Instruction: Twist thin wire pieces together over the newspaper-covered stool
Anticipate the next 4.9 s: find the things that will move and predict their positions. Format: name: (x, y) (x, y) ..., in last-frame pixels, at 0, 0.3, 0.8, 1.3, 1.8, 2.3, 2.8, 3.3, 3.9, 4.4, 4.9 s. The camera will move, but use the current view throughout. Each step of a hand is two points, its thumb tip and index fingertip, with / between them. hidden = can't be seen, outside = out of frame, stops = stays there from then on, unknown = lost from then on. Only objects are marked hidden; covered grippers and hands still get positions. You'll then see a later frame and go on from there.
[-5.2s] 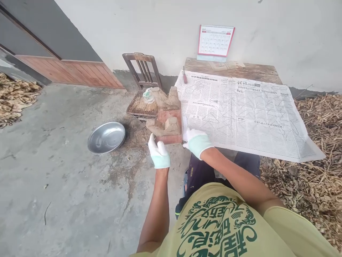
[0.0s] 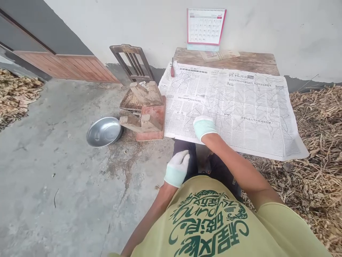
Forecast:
thin wire piece: hidden (198, 118) (194, 121) (188, 126) (187, 134) (198, 136) (201, 144) (206, 149) (208, 155) (208, 155) (202, 147)
left hand: (187, 155)/(189, 152) (186, 152)/(187, 148) (182, 129)/(181, 124) (177, 121)/(185, 120) (176, 122)/(182, 127) (186, 125)/(193, 128) (193, 134)/(197, 145) (198, 136)/(204, 143) (206, 143)/(203, 151) (202, 145)/(203, 148) (194, 137)/(195, 137)

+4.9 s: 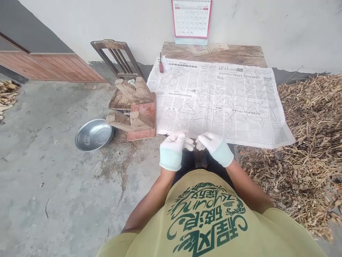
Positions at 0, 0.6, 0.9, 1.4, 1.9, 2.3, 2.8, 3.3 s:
thin wire piece: (194, 141) (196, 142) (200, 147) (196, 146) (197, 149) (193, 148) (190, 142) (181, 130)
left hand: (186, 132)/(188, 132) (192, 139)/(195, 135) (196, 144)/(199, 140) (190, 139)/(190, 133) (192, 143)/(195, 144) (189, 144)/(194, 145) (184, 131)/(186, 135) (177, 121)/(180, 125)
right hand: (197, 135)/(196, 142) (198, 136)/(203, 145) (199, 137)/(207, 146) (200, 140)/(205, 147) (195, 134)/(196, 141) (194, 130)/(194, 139) (193, 137)/(196, 146) (186, 127)/(192, 134)

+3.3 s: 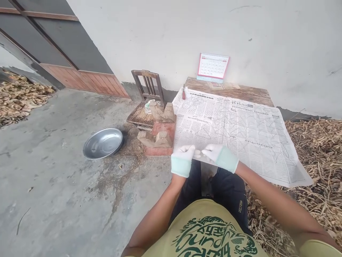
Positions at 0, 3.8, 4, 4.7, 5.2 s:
thin wire piece: hidden (211, 123) (209, 127) (199, 144) (203, 146)
left hand: (196, 144)/(197, 148) (195, 129)/(196, 131) (195, 129)/(195, 131) (197, 135)/(199, 144) (197, 135)/(197, 135)
right hand: (203, 150)/(207, 158) (205, 131)/(207, 129) unknown

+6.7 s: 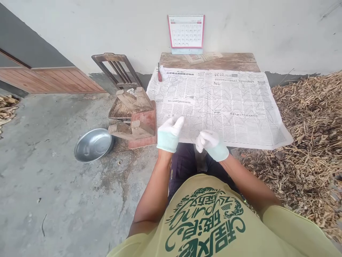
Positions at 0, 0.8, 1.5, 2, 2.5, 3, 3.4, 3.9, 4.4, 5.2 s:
thin wire piece: (191, 128) (194, 139) (197, 143) (198, 147) (199, 152) (198, 151) (193, 145) (192, 143) (191, 145) (195, 140)
left hand: (183, 116)/(184, 118) (190, 140)/(193, 135) (197, 141)/(197, 146) (194, 144)/(195, 148) (194, 149)/(194, 152) (193, 146)/(193, 151) (188, 140)/(190, 144) (189, 141)/(192, 142) (188, 141)/(189, 147) (190, 138)/(190, 137)
right hand: (200, 132)/(204, 143) (194, 135)/(202, 141) (196, 140)/(207, 143) (196, 138)/(190, 138) (196, 143)/(192, 146) (195, 136)/(192, 142) (196, 139)/(196, 148) (193, 140)/(197, 150) (196, 142)/(199, 151) (199, 138)/(200, 146)

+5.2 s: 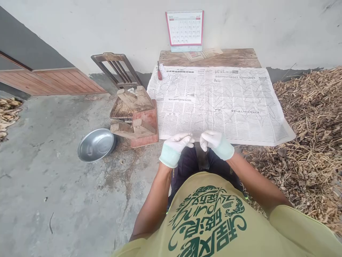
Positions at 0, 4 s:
left hand: (192, 136)/(192, 134) (198, 102)/(199, 104)
right hand: (201, 135)/(202, 143) (209, 109)/(212, 109)

